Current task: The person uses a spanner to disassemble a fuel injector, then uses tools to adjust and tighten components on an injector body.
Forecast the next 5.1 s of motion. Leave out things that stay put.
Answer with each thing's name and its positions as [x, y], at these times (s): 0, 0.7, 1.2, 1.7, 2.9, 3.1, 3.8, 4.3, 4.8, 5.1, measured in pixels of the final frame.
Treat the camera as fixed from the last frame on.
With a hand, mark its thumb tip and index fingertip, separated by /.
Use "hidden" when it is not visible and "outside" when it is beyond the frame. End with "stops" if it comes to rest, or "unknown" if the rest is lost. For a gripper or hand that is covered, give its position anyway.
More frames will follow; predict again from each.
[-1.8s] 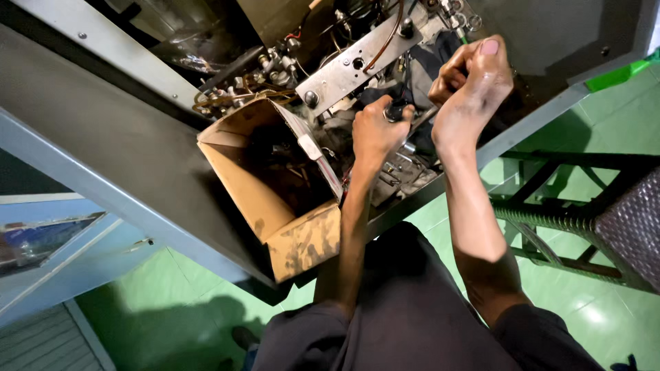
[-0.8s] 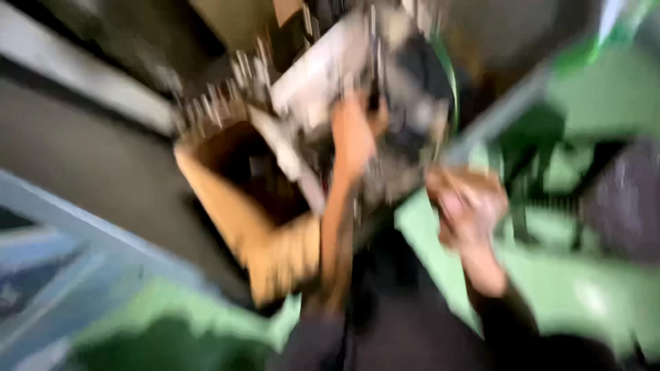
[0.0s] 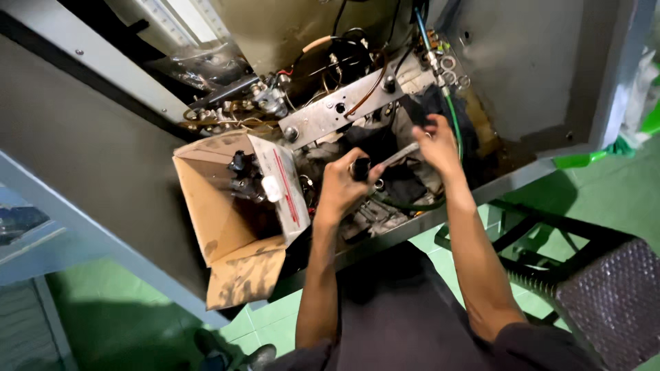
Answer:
fuel injector with metal pipe manifold: [360, 170] [360, 157] [354, 155] [349, 156] [342, 160] [349, 156] [341, 153] [343, 153] [259, 168] hidden
green hose with metal fitting: [459, 155] [471, 151] [450, 139] [446, 135] [447, 148] [451, 148] [448, 147] [449, 151] [453, 135] [453, 134]
left hand: [383, 169]/[370, 165] [369, 172]/[360, 176] [369, 171]/[359, 174] [358, 178]/[359, 169] [367, 165]/[355, 165] [368, 166]/[356, 160] [372, 160]/[358, 155] [373, 158]/[360, 153] [316, 156]/[305, 157] [143, 214]/[117, 226]
right hand: [415, 129]/[428, 117] [361, 196]/[367, 197] [366, 195]/[365, 189] [365, 196]/[367, 179] [361, 189]/[366, 174] [366, 182]/[367, 186] [356, 179]/[362, 173] [359, 184]/[372, 165] [368, 172]/[370, 161] [354, 165]/[356, 142]

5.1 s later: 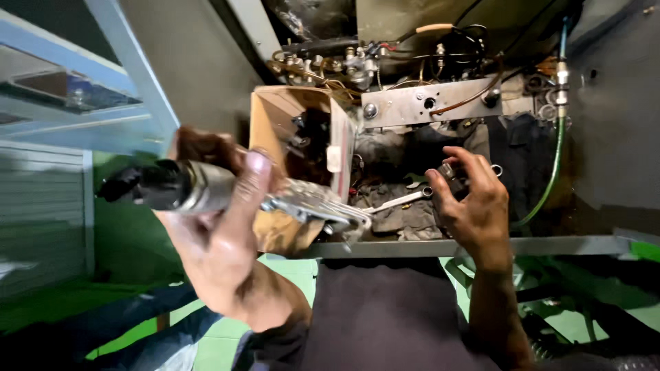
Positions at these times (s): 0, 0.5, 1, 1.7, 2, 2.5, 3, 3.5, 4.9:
fuel injector with metal pipe manifold: [227, 191] [225, 167] [215, 198] [248, 210] [261, 201] [275, 193] [300, 190] stops
green hose with metal fitting: [552, 183] [534, 210] stops
open cardboard box: [301, 155] [301, 155] [296, 166] [296, 162] [294, 162] [294, 167] [295, 166] [296, 170] [301, 156]
left hand: [257, 155]/[230, 158] [217, 125]/[209, 141] [213, 158]/[202, 176] [242, 186]/[228, 212] [243, 181]/[242, 196] [281, 181]/[255, 179] [270, 163]/[257, 151] [271, 163]/[262, 159] [354, 237]/[352, 230]
right hand: [430, 174]/[442, 152] [400, 175]/[412, 156] [327, 183]/[329, 152] [331, 184]/[332, 155] [330, 184]/[329, 155] [326, 190]/[328, 157] [331, 190]/[337, 138] [337, 181]/[331, 141] [333, 204]/[330, 189]

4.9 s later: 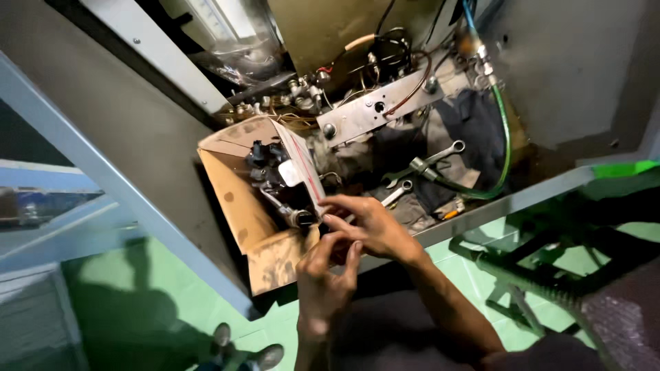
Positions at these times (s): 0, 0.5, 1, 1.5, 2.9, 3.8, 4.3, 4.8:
left hand: [356, 244]/[352, 238] [396, 277]/[393, 270] [497, 367]/[500, 365] outside outside outside outside outside
right hand: [325, 220]/[317, 207] [398, 258]/[387, 244] [497, 340]/[483, 325] outside outside outside outside outside

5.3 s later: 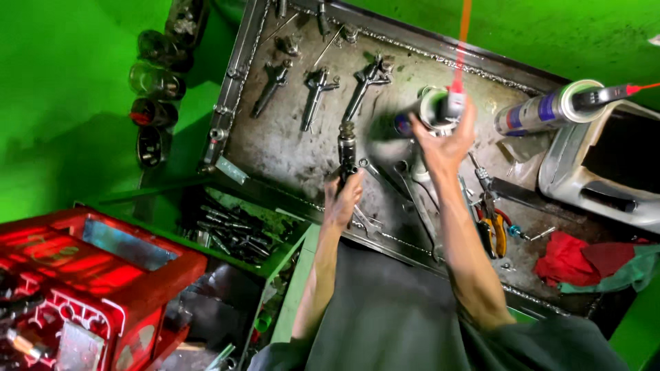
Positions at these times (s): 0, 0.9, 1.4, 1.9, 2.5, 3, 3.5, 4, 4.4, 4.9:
dark fuel injector with brass-colored top: [348, 155] [383, 140] [395, 140] [401, 147] [437, 156] [419, 153] [415, 136] stops
dark fuel injector body: [363, 88] [363, 88] [363, 88] [363, 88] [367, 78] [356, 96] [384, 122] [400, 128] [375, 159] [340, 164]
spray can with red straw: [429, 111] [499, 93] stops
left hand: [363, 170]/[359, 187] [393, 162]/[379, 175] [401, 159]/[389, 178] [407, 162]/[395, 175] [372, 94]/[353, 74] [364, 104]/[357, 83] [387, 130]/[386, 104] [400, 141]/[403, 108] [384, 170]/[385, 177] [349, 157]/[350, 171]
right hand: [408, 117]/[458, 91] [469, 124]/[501, 113] [395, 149]/[400, 140] [399, 149]/[407, 140] [437, 128]/[451, 121] [411, 132]/[420, 121] [415, 123]/[427, 107] [405, 131]/[414, 122] [388, 157]/[394, 143] [503, 83]/[569, 57]

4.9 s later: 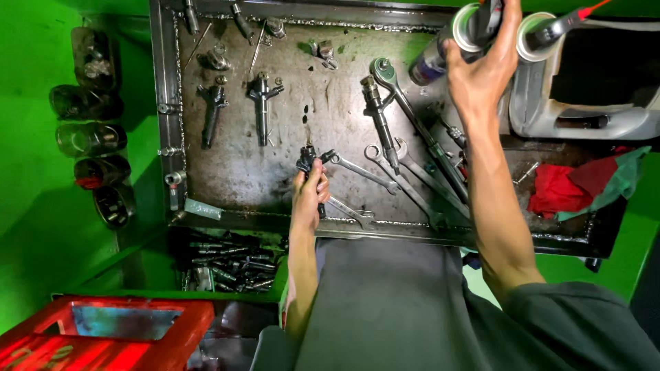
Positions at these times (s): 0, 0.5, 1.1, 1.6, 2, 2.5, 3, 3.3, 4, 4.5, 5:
dark fuel injector body: [310, 170] [336, 179] [354, 187] [348, 211] [390, 197] [358, 189] [339, 178] [341, 181] stops
blue and black handled driver tool: [431, 168] [431, 168] [431, 168] [433, 169] [432, 185] [393, 191] [379, 178] [377, 174] [369, 179] [376, 183] [376, 180]
left hand: [318, 161]/[323, 174] [345, 170]/[350, 184] [363, 190]/[358, 182] [369, 205]/[360, 194] [416, 207]/[407, 194] [382, 199]/[370, 194] [364, 188]/[355, 181] [368, 189]/[360, 177] [363, 193]/[359, 181] [370, 197]/[366, 184] [368, 196]/[364, 182]
right hand: [450, 38]/outside [414, 125]/[419, 109] [371, 193]/[372, 178] [428, 176]/[431, 163] [417, 189]/[422, 171] [383, 201]/[387, 183] [370, 187]/[370, 170] [372, 180]/[371, 170] [371, 172]/[375, 187] [381, 175]/[377, 191] [375, 186]/[377, 181]

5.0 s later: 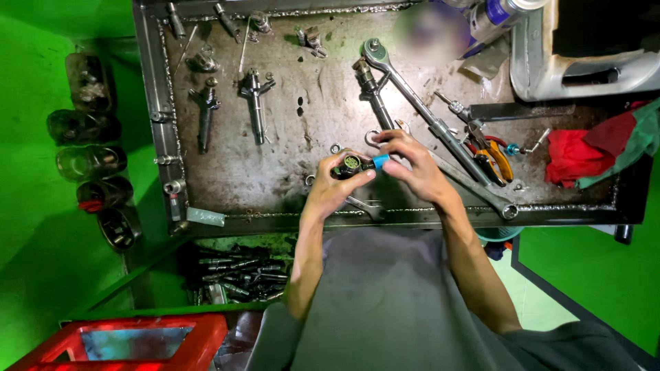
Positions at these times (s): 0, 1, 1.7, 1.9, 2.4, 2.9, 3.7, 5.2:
dark fuel injector body: [350, 166] [351, 167] [357, 158] [362, 161] [364, 162] [373, 164] [364, 161] [391, 168]
blue and black handled driver tool: [382, 161] [378, 168] [380, 157] [379, 157] [379, 156] [381, 157] [384, 158] [414, 160]
left hand: [375, 176]/[370, 163] [376, 177]/[369, 165] [385, 166]/[375, 160] [382, 165]/[371, 160] [382, 167]/[378, 157] [369, 181]/[373, 162] [387, 165]/[384, 158] [407, 177]/[409, 162]
right hand: [381, 166]/[383, 162] [380, 158]/[391, 178] [383, 151]/[393, 163] [376, 144]/[382, 168] [372, 161]/[381, 159] [369, 152]/[379, 160] [384, 144]/[395, 165] [397, 140]/[408, 173]

